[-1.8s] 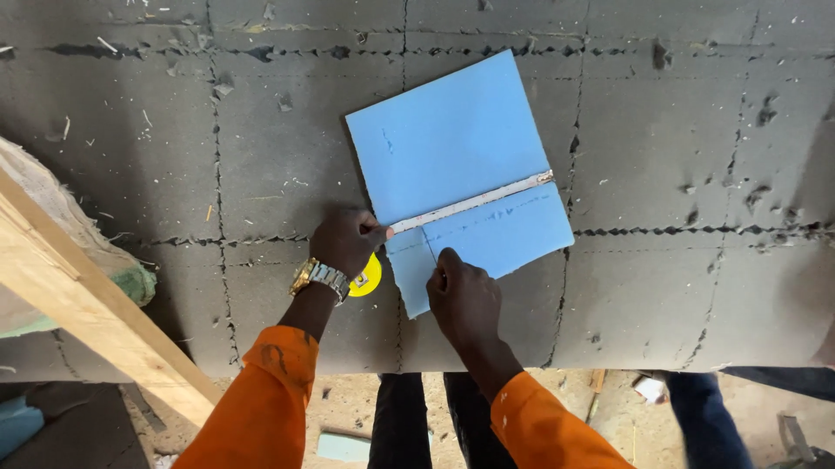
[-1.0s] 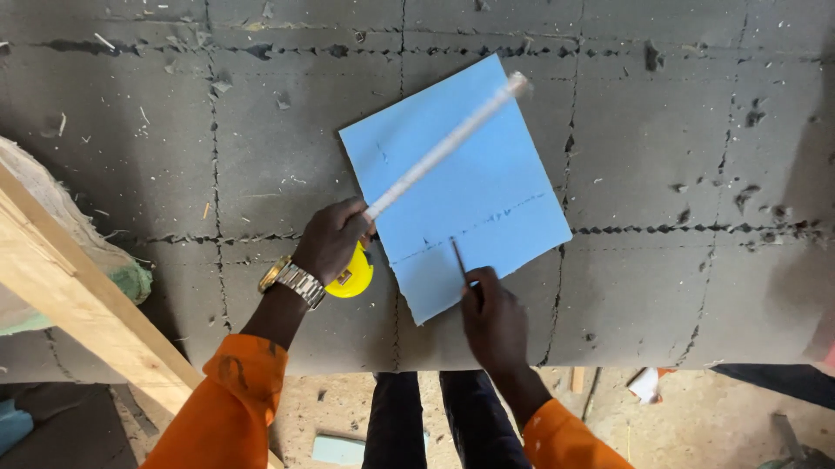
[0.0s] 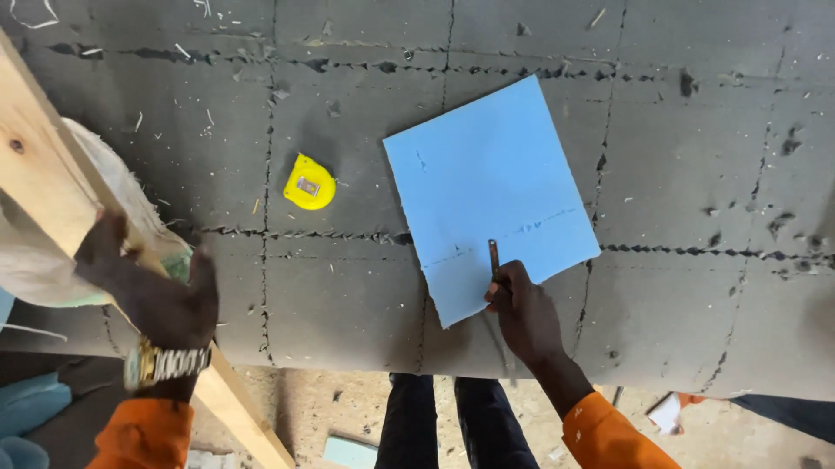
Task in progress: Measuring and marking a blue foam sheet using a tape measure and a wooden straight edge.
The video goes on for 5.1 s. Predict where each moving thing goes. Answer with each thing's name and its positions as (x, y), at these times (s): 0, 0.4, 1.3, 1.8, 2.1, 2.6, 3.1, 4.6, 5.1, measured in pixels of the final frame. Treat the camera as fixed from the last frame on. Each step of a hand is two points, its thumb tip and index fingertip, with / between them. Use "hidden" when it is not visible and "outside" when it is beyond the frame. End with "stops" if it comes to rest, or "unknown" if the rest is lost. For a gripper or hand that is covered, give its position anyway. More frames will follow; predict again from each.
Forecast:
wooden plank: (86, 221) (102, 232) (358, 325) (414, 274) (433, 293) (433, 277) (435, 270) (431, 252) (428, 254)
thin metal hacksaw blade: (500, 302) (479, 330) (487, 374) (491, 393) (491, 400) (493, 389) (499, 374) hidden hidden
left hand: (190, 242)/(90, 215) (145, 306)/(160, 313) (380, 392)/(383, 421) (434, 319)/(439, 357) (452, 314)/(405, 304) (456, 236)/(402, 195) (454, 221)/(394, 181) (448, 225)/(388, 176) (449, 231)/(388, 180)
right hand: (492, 280)/(500, 285) (462, 289)/(470, 294) (506, 450)/(479, 389) (486, 417)/(496, 419) (491, 430)/(492, 433) (487, 415)/(499, 421) (497, 396)/(500, 405) unknown

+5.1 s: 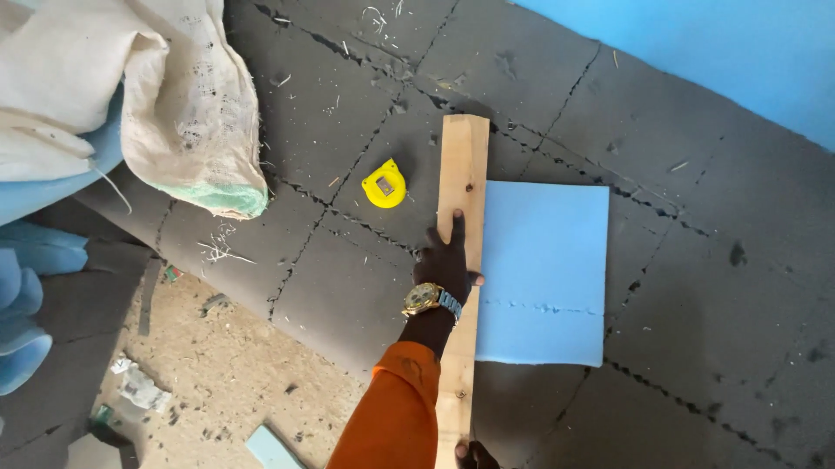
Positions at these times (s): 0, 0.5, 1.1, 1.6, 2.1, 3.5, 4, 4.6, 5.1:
wooden plank: (459, 287) (460, 290) (463, 295) (464, 288) (465, 289) (470, 235) (477, 188) (467, 242) (474, 261)
thin metal hacksaw blade: hidden hidden (573, 350) (548, 333) (530, 271) (515, 294) (515, 274) (516, 251) (528, 284)
left hand: (485, 277)/(456, 210) (484, 280)/(457, 208) (486, 280)/(457, 211) (484, 276)/(459, 209) (483, 277)/(459, 211) (488, 273)/(465, 210) (465, 220)/(462, 202) (490, 252)/(474, 205) (485, 250)/(474, 205)

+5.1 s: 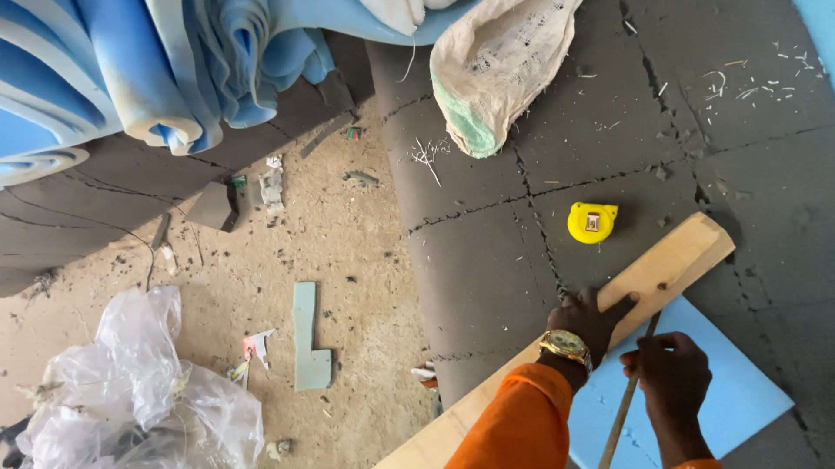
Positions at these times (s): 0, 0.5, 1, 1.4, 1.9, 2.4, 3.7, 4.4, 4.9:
wooden plank: (587, 332) (581, 328) (592, 325) (592, 324) (584, 329) (502, 329) (538, 230) (543, 219) (543, 219)
thin metal hacksaw blade: (629, 395) (585, 425) (604, 421) (528, 460) outside outside (650, 371) (661, 400) (595, 440)
left hand: (604, 334)/(632, 294) (600, 335)/(633, 295) (594, 355)/(626, 290) (595, 354)/(626, 291) (610, 351)/(567, 272) (509, 340)/(498, 323) (530, 263)/(516, 208) (647, 404)/(652, 396) (621, 421)/(622, 417)
right hand: (646, 339)/(638, 348) (608, 359)/(604, 362) (632, 354)/(626, 353) (559, 400)/(550, 406) (635, 464)/(634, 459) outside (637, 388)/(621, 389) (645, 433)/(626, 433) (672, 448)/(713, 427)

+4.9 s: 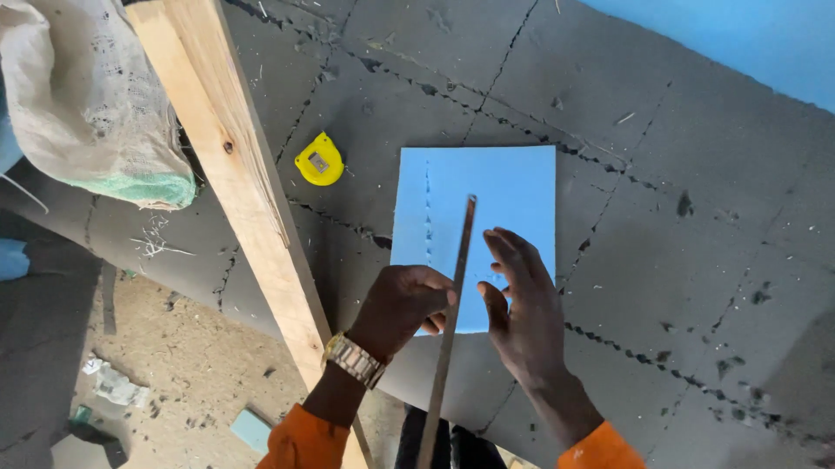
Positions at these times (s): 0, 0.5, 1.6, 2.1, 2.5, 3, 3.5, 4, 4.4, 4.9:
blue foam sheet: (475, 237) (475, 237) (485, 185) (488, 189) (490, 190) stops
thin metal hacksaw blade: (449, 328) (449, 217) (422, 168) (416, 162) (432, 192) (462, 243) (490, 302) (424, 181) (421, 177) (477, 268)
left hand: (448, 297)/(454, 289) (409, 189)/(394, 173) (408, 178)/(392, 143) (412, 189)/(396, 143) (410, 191)/(396, 145) (414, 195)/(398, 144) (420, 203)/(414, 139) (420, 203)/(383, 142) (421, 201)/(385, 146) (418, 205)/(411, 147)
right hand: (486, 281)/(489, 239) (457, 286)/(462, 302) (442, 225)/(448, 232) (443, 218)/(446, 220) (460, 246)/(462, 249) (495, 309)/(495, 307) (518, 368)/(522, 382) (461, 241)/(465, 241) (462, 232)/(464, 239) (504, 326)/(508, 325)

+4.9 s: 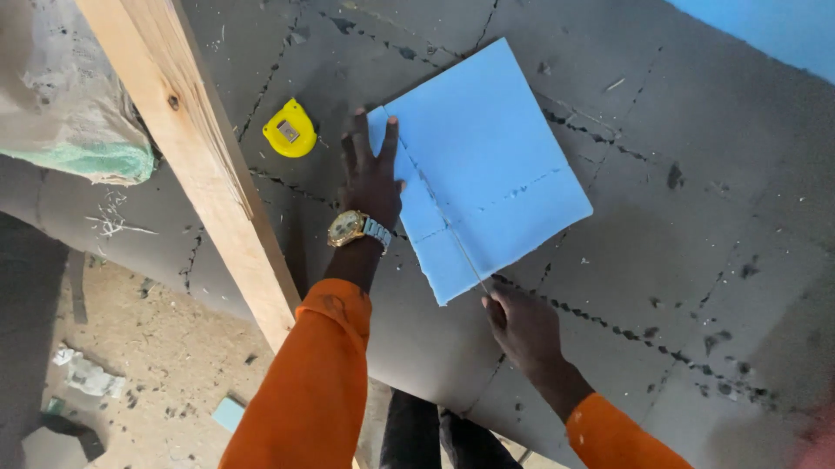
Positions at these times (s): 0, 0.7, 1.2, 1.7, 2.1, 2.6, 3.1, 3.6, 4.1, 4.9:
blue foam sheet: (478, 168) (474, 172) (473, 172) (472, 168) (472, 170) (472, 174) (441, 215) (469, 222) (461, 216) (460, 213)
thin metal hacksaw blade: (462, 248) (478, 278) (483, 292) (468, 262) (463, 253) (496, 306) (581, 242) (572, 159) (510, 219) (503, 175)
left hand: (400, 181)/(391, 117) (422, 235)/(402, 181) (424, 235)/(397, 182) (421, 237)/(414, 177) (415, 230)/(414, 185) (410, 225)/(424, 183) (416, 319)/(421, 279) (472, 267)/(478, 229) (477, 214)/(480, 158) (481, 186)/(492, 137)
right hand: (490, 306)/(494, 306) (506, 335)/(506, 331) (511, 354)/(512, 358) (502, 320)/(501, 323) (494, 310)/(493, 302) (533, 374)/(543, 384) (565, 318)/(556, 318) (581, 217)/(594, 197) (513, 287)/(513, 302) (506, 236)/(505, 245)

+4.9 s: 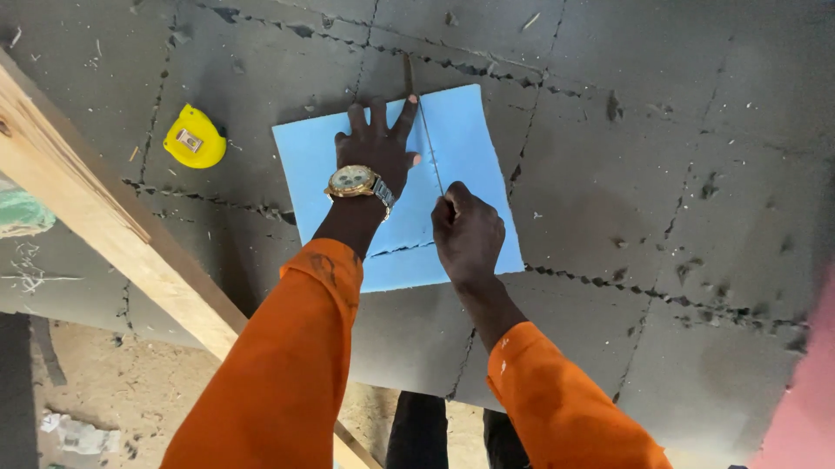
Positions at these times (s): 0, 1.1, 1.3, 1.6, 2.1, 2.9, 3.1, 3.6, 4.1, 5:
blue foam sheet: (397, 190) (393, 189) (393, 188) (394, 190) (395, 192) (395, 188) (380, 189) (362, 180) (365, 205) (356, 206)
L-shaped blue foam offcut: hidden hidden hidden hidden hidden hidden hidden (495, 240) (493, 241) (748, 155)
thin metal hacksaw blade: (428, 141) (435, 183) (442, 216) (441, 216) (444, 231) (454, 270) (451, 274) (605, 305) (522, 159) (452, 164)
left hand: (413, 157)/(412, 103) (412, 156)/(408, 104) (412, 157)/(408, 103) (412, 157)/(409, 104) (416, 156)/(408, 97) (426, 214)/(423, 154) (425, 212)/(421, 153) (328, 224)/(264, 188) (326, 250)/(318, 254) (250, 173)/(177, 135)
right hand: (446, 204)/(447, 215) (450, 254)/(454, 263) (459, 280)/(459, 290) (453, 279)/(455, 288) (458, 292)/(459, 300) (470, 321)/(472, 336) (467, 334)/(468, 346) (597, 340)/(586, 336) (503, 239)/(540, 207) (469, 228)/(476, 215)

